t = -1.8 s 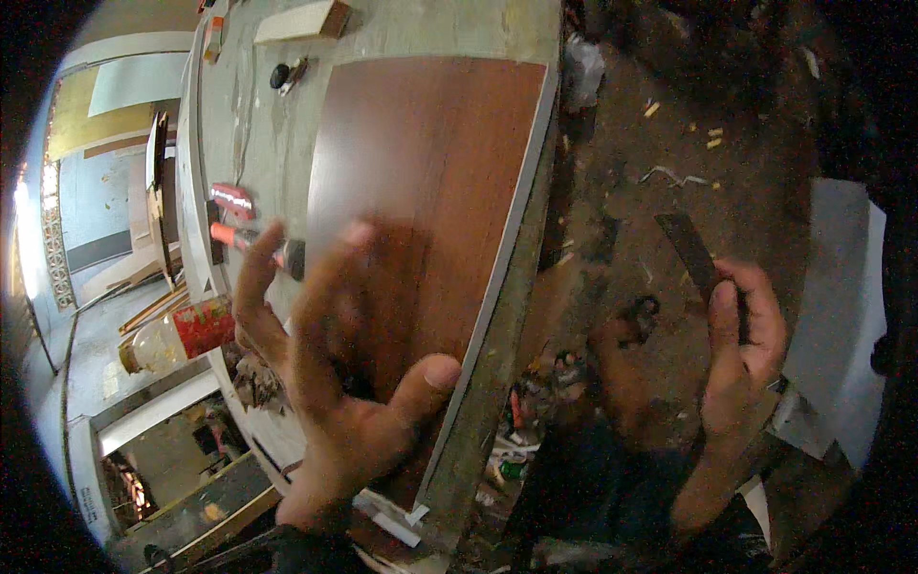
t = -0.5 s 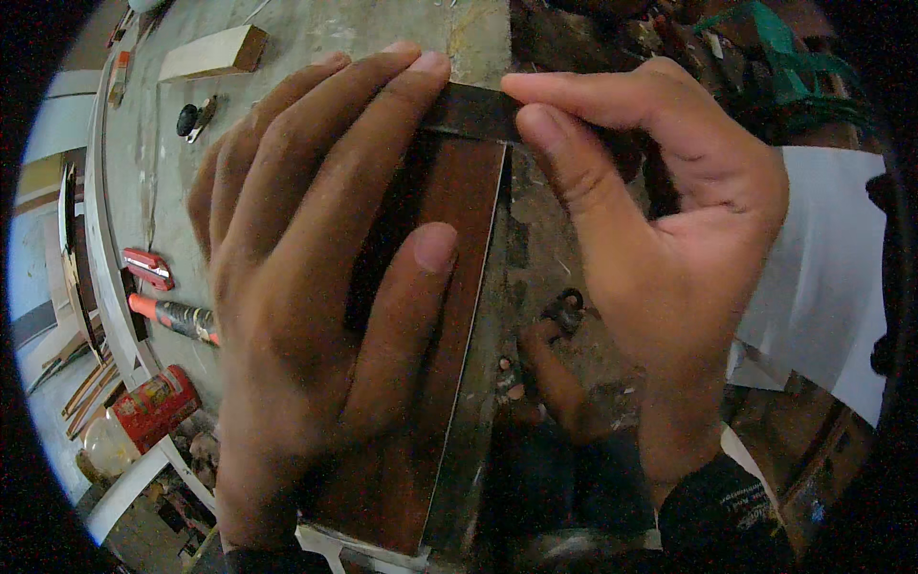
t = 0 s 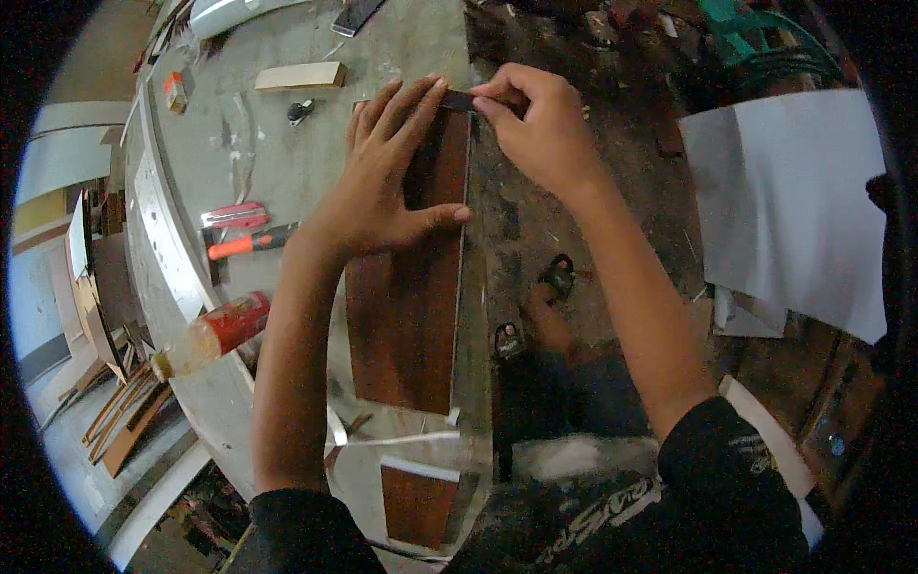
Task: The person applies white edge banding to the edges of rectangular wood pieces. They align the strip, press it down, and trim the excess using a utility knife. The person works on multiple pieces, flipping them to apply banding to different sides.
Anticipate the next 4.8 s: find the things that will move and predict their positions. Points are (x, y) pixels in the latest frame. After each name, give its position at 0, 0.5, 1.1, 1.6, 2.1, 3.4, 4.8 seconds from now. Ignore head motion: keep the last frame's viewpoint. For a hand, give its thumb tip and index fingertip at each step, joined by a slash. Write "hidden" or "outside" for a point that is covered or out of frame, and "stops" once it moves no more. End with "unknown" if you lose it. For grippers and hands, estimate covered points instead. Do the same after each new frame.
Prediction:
utility knife blade: (462, 100) (466, 100) (464, 105) (461, 133) (455, 177) (453, 291) (440, 398)
left hand: (464, 207)/(439, 82) (469, 177)/(441, 93) unknown
right hand: (479, 102)/(483, 95) (474, 97)/(485, 92) (464, 102)/(475, 98) (461, 132)/(471, 125) (461, 172)/(465, 164) (459, 278)/(474, 282) (451, 392)/(457, 392)

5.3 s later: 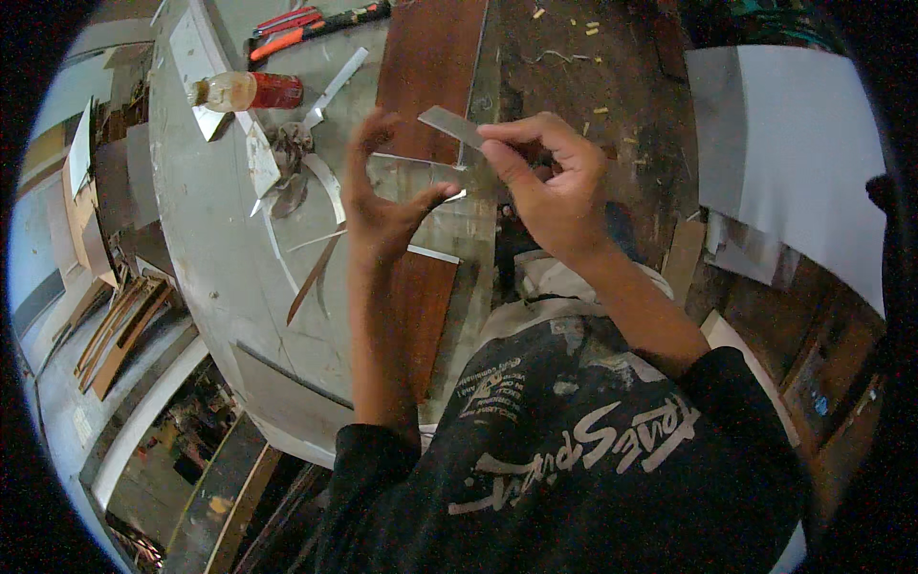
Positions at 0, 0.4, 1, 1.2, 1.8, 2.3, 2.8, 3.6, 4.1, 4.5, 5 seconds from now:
short brown wood panel with white edging: (425, 319) (425, 319) (425, 319) (425, 319) (405, 320) (369, 284) (383, 323) (448, 439) (510, 408) (480, 328) (423, 295)
utility knife blade: (456, 128) (495, 147) (559, 159) (574, 140) (571, 89) (462, 127) (397, 197) (221, 452) (182, 347) (224, 176) outside
left hand: (458, 187)/(391, 118) (527, 178)/(521, 180) (462, 193)/(445, 169) (444, 175)/(438, 159) (458, 265)/(380, 264) (423, 325)/(303, 318) (313, 336)/(315, 290) (356, 492)/(278, 381) (318, 407)/(321, 323) (378, 331)/(300, 289) (455, 278)/(368, 234)
right hand: (486, 150)/(488, 134) (531, 174)/(525, 138) (555, 176)/(550, 149) (578, 124)/(577, 118) (573, 98)/(570, 89) (480, 139)/(475, 126) (421, 216)/(411, 194) (304, 507)/(190, 428) (273, 440)/(188, 335) (288, 247)/(229, 182) outside

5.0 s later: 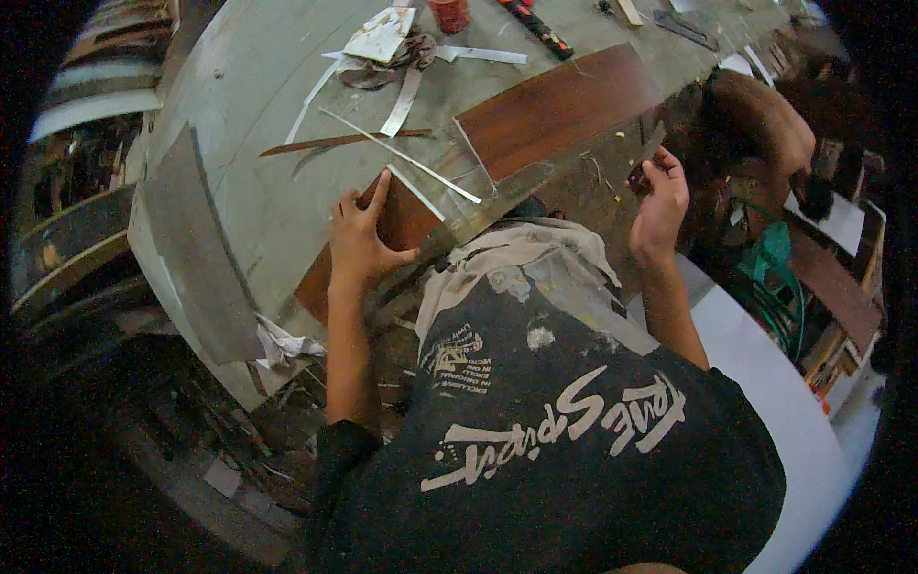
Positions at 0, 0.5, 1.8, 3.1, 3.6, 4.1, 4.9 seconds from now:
long brown wood panel with white edging: (559, 112) (559, 112) (575, 142) (554, 121) (576, 114) (542, 111) (499, 104)
short brown wood panel with white edging: (376, 241) (343, 250) stops
utility knife blade: (647, 155) (601, 192) (618, 171) hidden (578, 207) (574, 221) (544, 199)
left hand: (408, 250)/(388, 168) (470, 193)/(438, 121) (521, 229)/(512, 217) (558, 199)/(559, 158) (570, 190)/(566, 178) (555, 194)/(567, 182) (530, 186)/(534, 166)
right hand: (649, 159)/(652, 146) (594, 186)/(602, 171) (617, 177)/(616, 172) (604, 196)/(604, 188) (592, 230)/(588, 209) (586, 234)/(588, 219) (547, 211)/(555, 194)

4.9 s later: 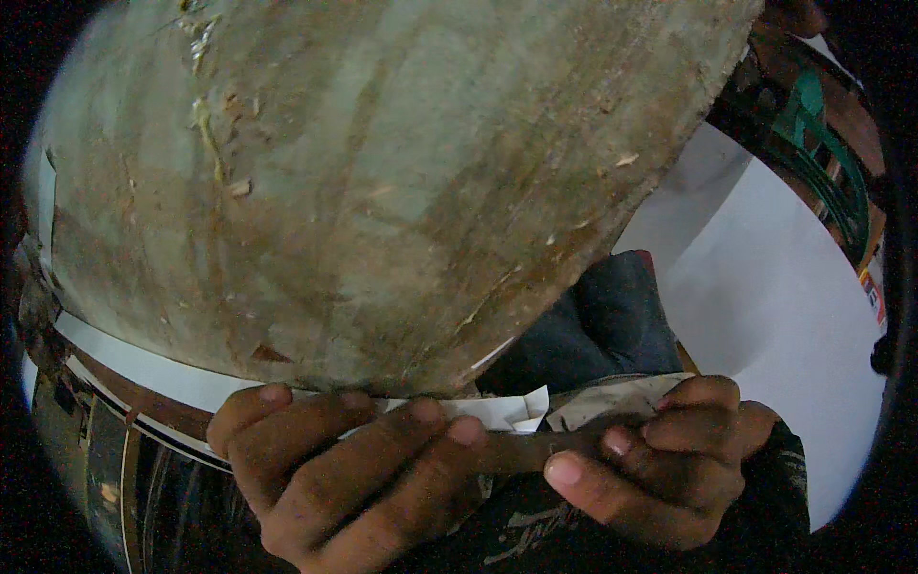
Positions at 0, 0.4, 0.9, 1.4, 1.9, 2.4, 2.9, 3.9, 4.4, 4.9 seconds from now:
long brown wood panel with white edging: (194, 402) (182, 375) (191, 376) (218, 387) (208, 380) (255, 445) (247, 426) (239, 416) (239, 422) (257, 372)
utility knife blade: (524, 453) (514, 452) (584, 456) (577, 300) (602, 257) (752, 348) (810, 376) (821, 368) (832, 353) (572, 241)
left hand: (472, 487)/(460, 454) (446, 472)/(424, 433) (494, 476)/(462, 422) (546, 404)/(479, 376) (461, 356)/(436, 362) (441, 361)/(426, 359) (446, 320)/(431, 326) (448, 307)/(429, 319) (463, 304)/(440, 273) (307, 388)/(254, 433)
right hand: (537, 466)/(548, 487) (552, 475)/(560, 479) (630, 444)/(659, 446) (604, 301)/(594, 293) (627, 275)/(619, 272) (760, 360)/(750, 345) (808, 390)/(809, 372) (815, 382)/(820, 365) (830, 366)/(832, 352) (601, 244)/(573, 235)

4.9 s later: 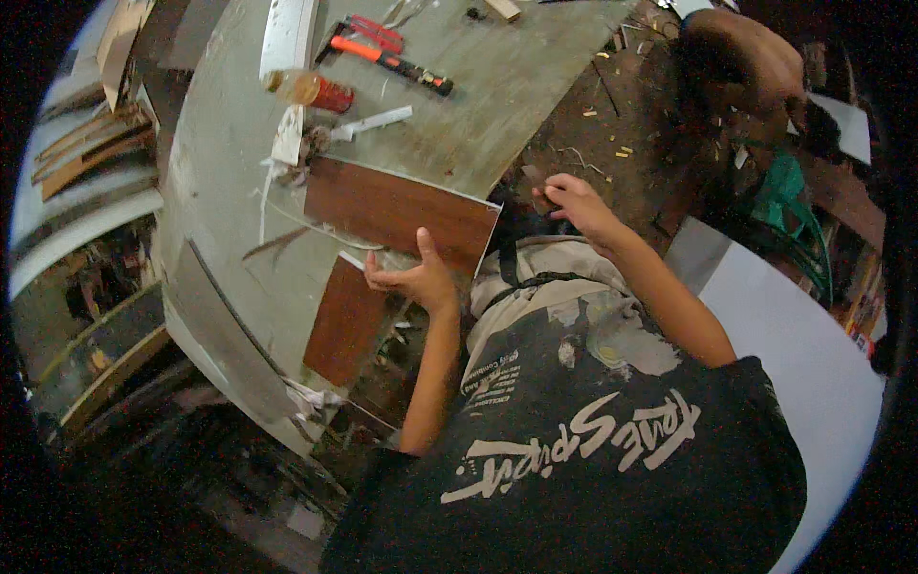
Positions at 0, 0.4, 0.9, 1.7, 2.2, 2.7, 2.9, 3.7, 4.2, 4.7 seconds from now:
long brown wood panel with white edging: (399, 212) (404, 207) (388, 214) (337, 241) (352, 249) (358, 260) (353, 286) (422, 251) (431, 247) (432, 249)
utility knife blade: (536, 187) (515, 179) (528, 147) (433, 160) (438, 161) (444, 164) (446, 168) (457, 180) (464, 169) (464, 175)
left hand: (417, 229)/(365, 253) (426, 220)/(403, 244) (401, 214)/(395, 228) (404, 217)/(360, 237) (423, 215)/(376, 228) (419, 215)/(378, 226) (421, 226)/(384, 231) (417, 272)/(401, 271) (411, 278)/(396, 265) (405, 281)/(392, 270)
right hand: (545, 186)/(538, 188) (521, 178)/(513, 184) (540, 147)/(539, 151) (457, 164)/(452, 158) (462, 167)/(464, 163) (467, 174)/(467, 171) (476, 184)/(465, 173) (491, 188)/(486, 178) (490, 161)/(489, 161) (490, 168)/(492, 167)

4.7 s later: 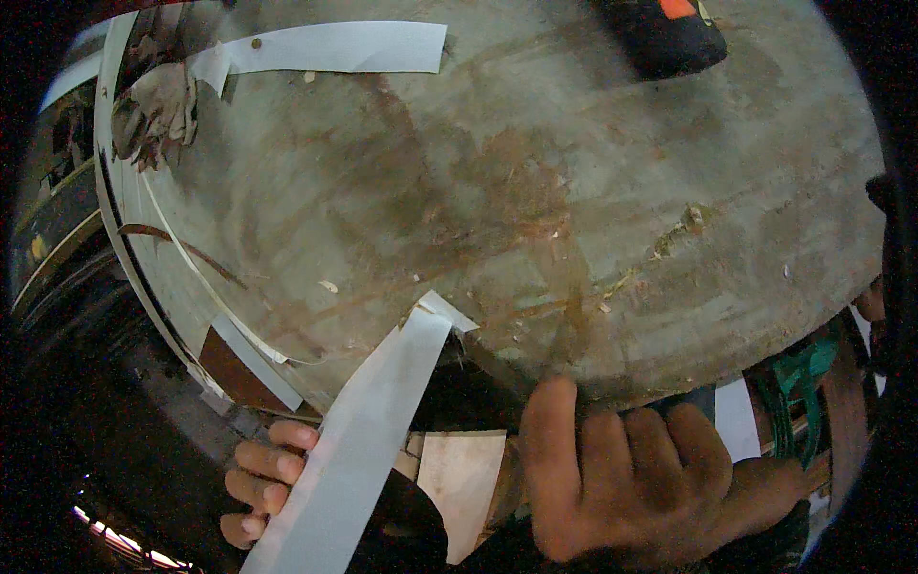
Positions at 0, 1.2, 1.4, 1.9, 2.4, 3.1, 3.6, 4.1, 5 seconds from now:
utility knife blade: (496, 369) (506, 159) (543, 177) stops
right hand: (574, 391)/(580, 378) (553, 174)/(583, 137) unknown

